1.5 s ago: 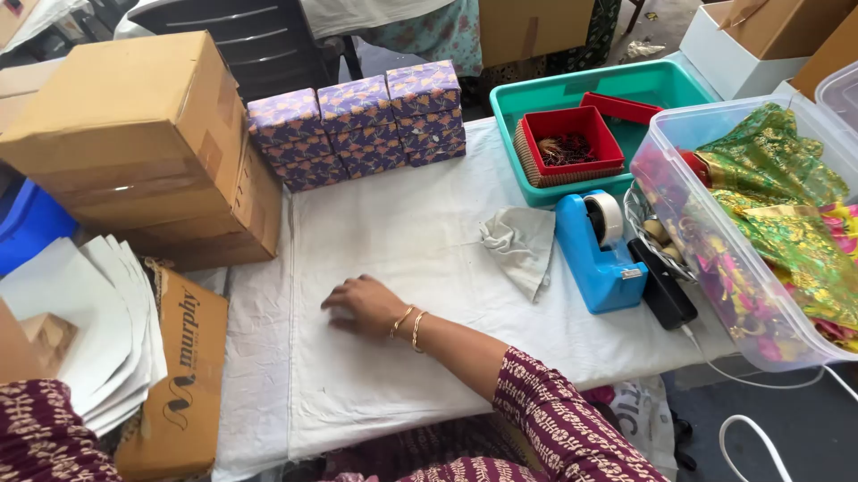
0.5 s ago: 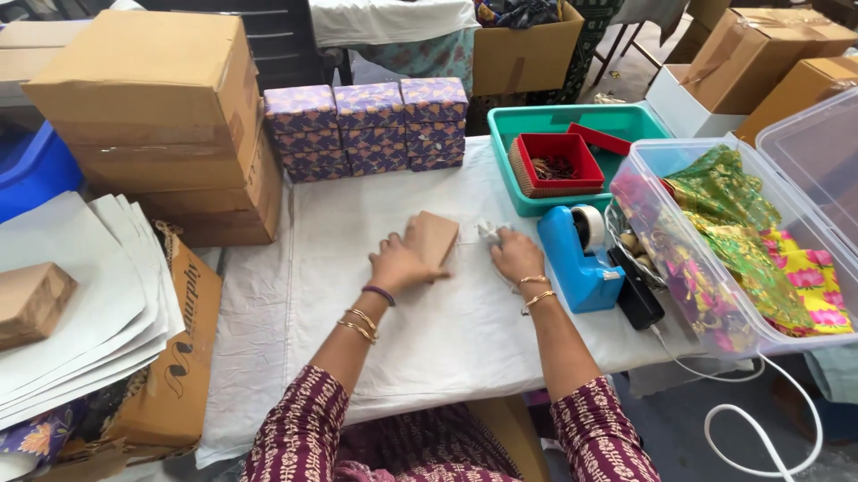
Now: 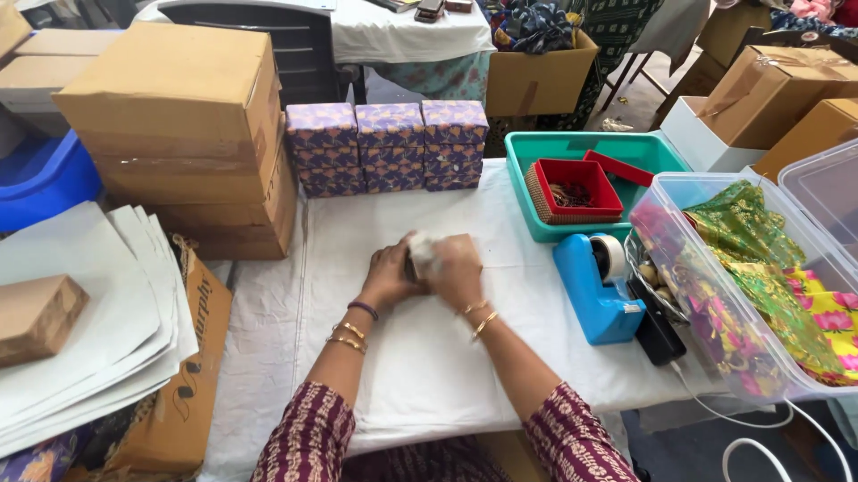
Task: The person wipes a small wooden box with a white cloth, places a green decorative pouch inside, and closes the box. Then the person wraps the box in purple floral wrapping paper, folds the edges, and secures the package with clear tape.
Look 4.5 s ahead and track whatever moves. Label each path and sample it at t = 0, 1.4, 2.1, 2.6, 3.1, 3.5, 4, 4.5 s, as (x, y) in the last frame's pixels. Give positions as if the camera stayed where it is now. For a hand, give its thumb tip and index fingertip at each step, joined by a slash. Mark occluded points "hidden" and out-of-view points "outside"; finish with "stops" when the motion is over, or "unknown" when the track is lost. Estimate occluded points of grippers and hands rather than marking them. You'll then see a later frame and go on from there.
small wooden hinged box: (421, 262) (444, 263) (436, 262) stops
white wiping cloth: (424, 250) (414, 257) (448, 235) (443, 238) (426, 245) (456, 240) stops
left hand: (430, 293)/(413, 229) (433, 290)/(416, 248) stops
right hand: (431, 264)/(433, 245) (425, 269)/(429, 255) (447, 248)/(453, 237) (443, 252)/(449, 242) (436, 255)/(439, 242) (457, 247)/(459, 238) (452, 240)/(458, 235) (451, 241)/(459, 238)

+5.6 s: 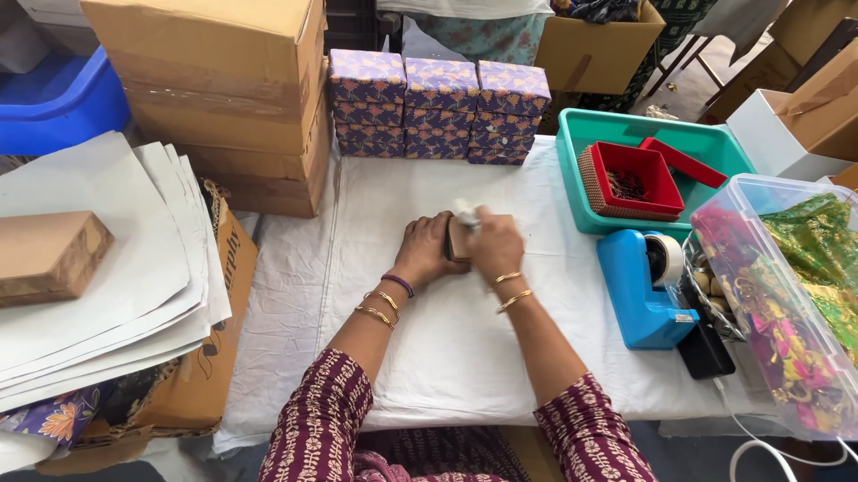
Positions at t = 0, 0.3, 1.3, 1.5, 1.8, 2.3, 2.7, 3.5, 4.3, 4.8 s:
small wooden hinged box: (472, 238) (479, 235) (473, 230) (460, 228) (459, 252) (478, 231) (459, 237) (475, 229) (468, 230) (474, 225)
white wiping cloth: (465, 214) (517, 195) (490, 196) (486, 195) (475, 215) (505, 196) (481, 201) (503, 190) (483, 197) (494, 191)
left hand: (469, 272)/(450, 216) (472, 267)/(460, 211) (464, 252)/(463, 187) (525, 280)/(553, 256) (546, 471)/(592, 457) (578, 453)/(636, 445) (527, 459)/(564, 453) (539, 455)/(589, 441) (519, 448)/(582, 419) (568, 423)/(629, 367)
right hand: (479, 225)/(483, 215) (508, 203)/(518, 200) (490, 207)/(494, 195) (488, 211)/(496, 201) (477, 230)/(484, 216) (497, 211)/(506, 205) (474, 218)/(486, 209) (492, 208)/(504, 208) (476, 212)/(493, 214) (492, 208)/(502, 207)

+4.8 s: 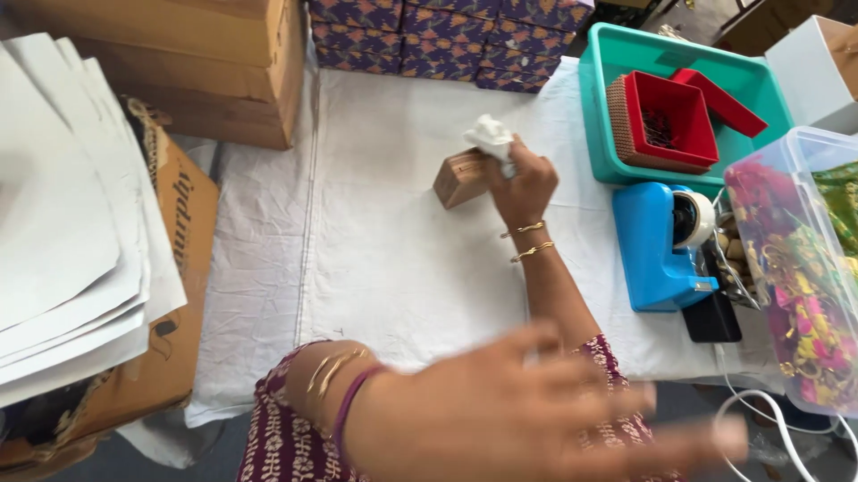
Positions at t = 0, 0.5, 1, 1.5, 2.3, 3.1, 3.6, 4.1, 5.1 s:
small wooden hinged box: (464, 178) (483, 173) (460, 174) (450, 183) (478, 197) (465, 195) (478, 180) (447, 159) (456, 162)
white wiping cloth: (491, 138) (526, 144) (436, 175) (456, 163) (517, 150) (470, 165) (523, 161) (480, 163) (492, 171)
left hand: (586, 460)/(679, 409) (453, 191)/(462, 162) (440, 196)/(425, 122) (451, 219)/(428, 121) (474, 231)/(483, 159) (474, 222)/(461, 190) (476, 209)/(454, 141) (470, 189)/(442, 139) (455, 161)/(441, 138)
right hand: (487, 159)/(499, 158) (526, 146)/(527, 142) (433, 189)/(443, 182) (463, 180)/(465, 160) (517, 152)/(517, 148) (476, 175)/(485, 163) (524, 156)/(514, 153) (484, 166)/(486, 139) (445, 195)/(486, 121)

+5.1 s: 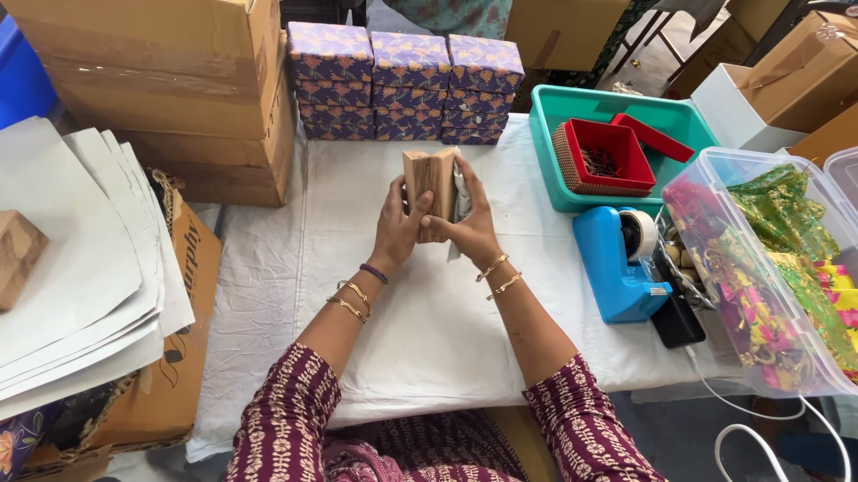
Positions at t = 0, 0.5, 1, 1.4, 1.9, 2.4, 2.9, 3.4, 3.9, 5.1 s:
small wooden hinged box: (430, 194) (441, 202) (433, 211) (435, 218) (444, 220) (454, 223) (453, 225) (446, 221) stops
white wiping cloth: (461, 198) (491, 194) (483, 188) (438, 212) (444, 220) (475, 206) (471, 216) (465, 212) (455, 210) (537, 230)
left hand: (428, 193)/(417, 177) (422, 190)/(399, 161) (424, 198)/(421, 184) (416, 197)/(418, 187) (422, 206)/(422, 191) (432, 199)/(436, 202) (432, 199)/(431, 212) (427, 204)/(425, 197) (420, 207)/(421, 191) (414, 192)/(414, 185)
right hand: (423, 222)/(452, 158) (457, 193)/(478, 169) (496, 188)/(482, 164) (443, 224)/(430, 215) (442, 226)/(432, 212) (468, 193)/(468, 186) (470, 200)/(469, 189) (460, 202)/(465, 188) (442, 223)/(448, 210) (544, 215)/(539, 214)

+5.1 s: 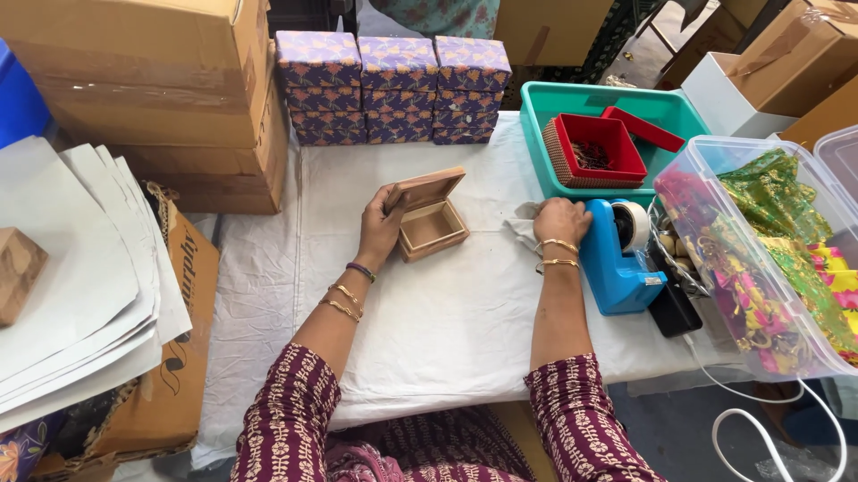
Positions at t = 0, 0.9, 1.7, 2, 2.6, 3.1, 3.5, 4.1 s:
small wooden hinged box: (429, 217) (437, 246) (426, 259) stops
white wiping cloth: (527, 228) (556, 257) stops
green and gold pouch: hidden (771, 187) (587, 107) (455, 192) (455, 230) (511, 237) (458, 188) (436, 203)
green and gold pouch: hidden hidden (593, 122) (448, 195) (467, 227) (521, 247) (645, 224) (804, 250)
left hand: (408, 194)/(407, 188) (420, 199)/(414, 187) (416, 198)/(408, 167) (447, 227)/(439, 194) (434, 215)/(422, 210) (457, 231)/(448, 191) (434, 197)/(433, 204) (431, 197)/(422, 214)
right hand: (539, 212)/(535, 211) (759, 211)/(767, 199) (628, 110)/(643, 88) (485, 163)/(482, 157) (462, 197)/(471, 187) (516, 203)/(517, 195) (650, 184)/(645, 156) (766, 200)/(817, 158)

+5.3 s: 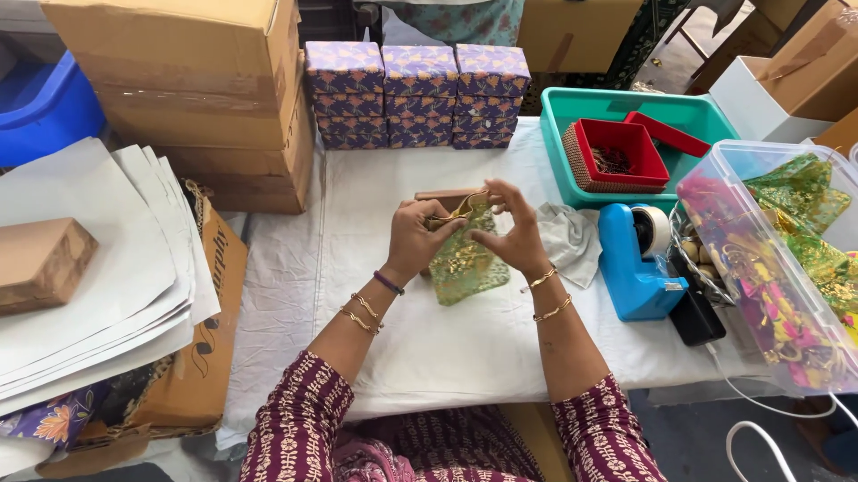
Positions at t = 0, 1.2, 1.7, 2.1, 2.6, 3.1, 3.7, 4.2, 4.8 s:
green and gold pouch: (466, 254) (492, 264) (500, 266) (497, 268) (495, 270) (491, 267) (493, 273) (490, 268) (478, 243)
dark bead string with red tassel: hidden hidden hidden (603, 162) (598, 162) (490, 219) (500, 213) (482, 221) hidden
left hand: (465, 222)/(448, 222) (460, 246)/(462, 235) (465, 248)/(476, 242) (463, 247)/(474, 240) (457, 247)/(467, 242) (474, 249)/(465, 242) (483, 258)/(474, 250) (478, 246)/(466, 238) (464, 235)/(452, 193)
right hand: (467, 228)/(482, 192) (517, 194)/(526, 197) (600, 172)/(620, 171) (611, 154)/(620, 152) (637, 109)/(631, 123) (496, 181)/(495, 190) (512, 175)/(512, 184) (485, 211)/(490, 202) (488, 227)/(493, 194)

